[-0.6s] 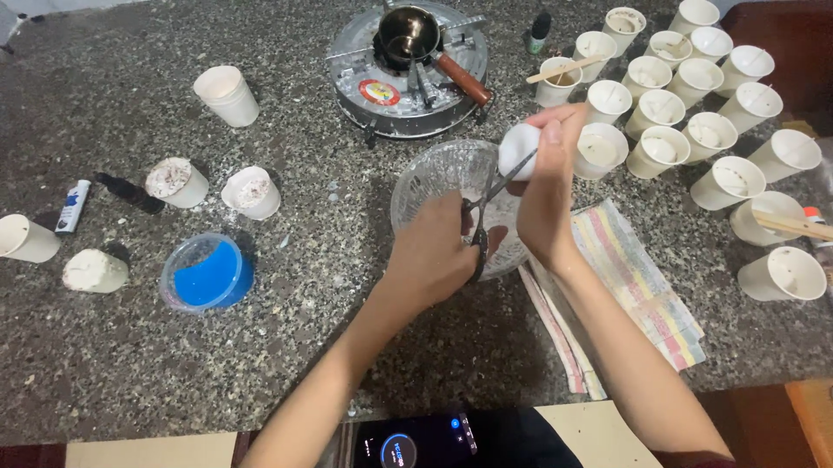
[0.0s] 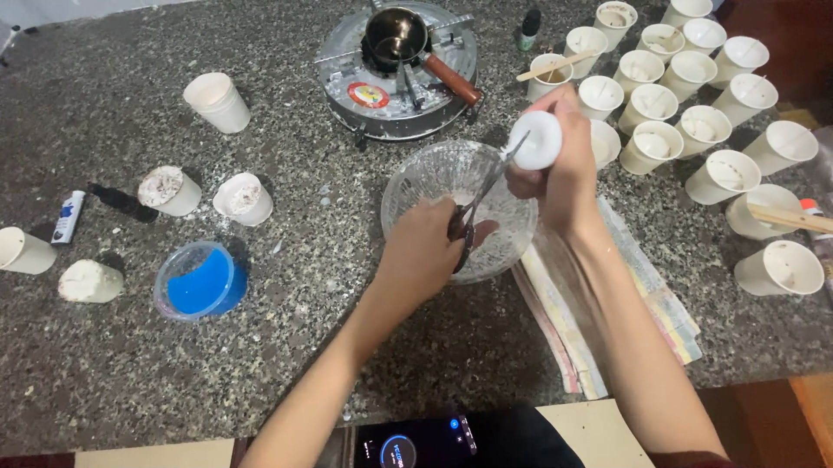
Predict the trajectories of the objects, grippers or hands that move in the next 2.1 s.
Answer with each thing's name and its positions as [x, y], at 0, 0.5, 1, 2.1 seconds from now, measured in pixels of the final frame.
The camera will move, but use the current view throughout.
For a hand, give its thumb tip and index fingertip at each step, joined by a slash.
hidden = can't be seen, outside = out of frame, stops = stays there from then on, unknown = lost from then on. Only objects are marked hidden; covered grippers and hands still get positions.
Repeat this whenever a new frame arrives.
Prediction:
left hand: [456, 236]/[448, 232] [500, 227]/[447, 242] [483, 239]/[451, 201] [462, 241]/[450, 228]
right hand: [552, 102]/[531, 123] [575, 95]/[518, 116] [565, 90]/[507, 131] [577, 93]/[528, 107]

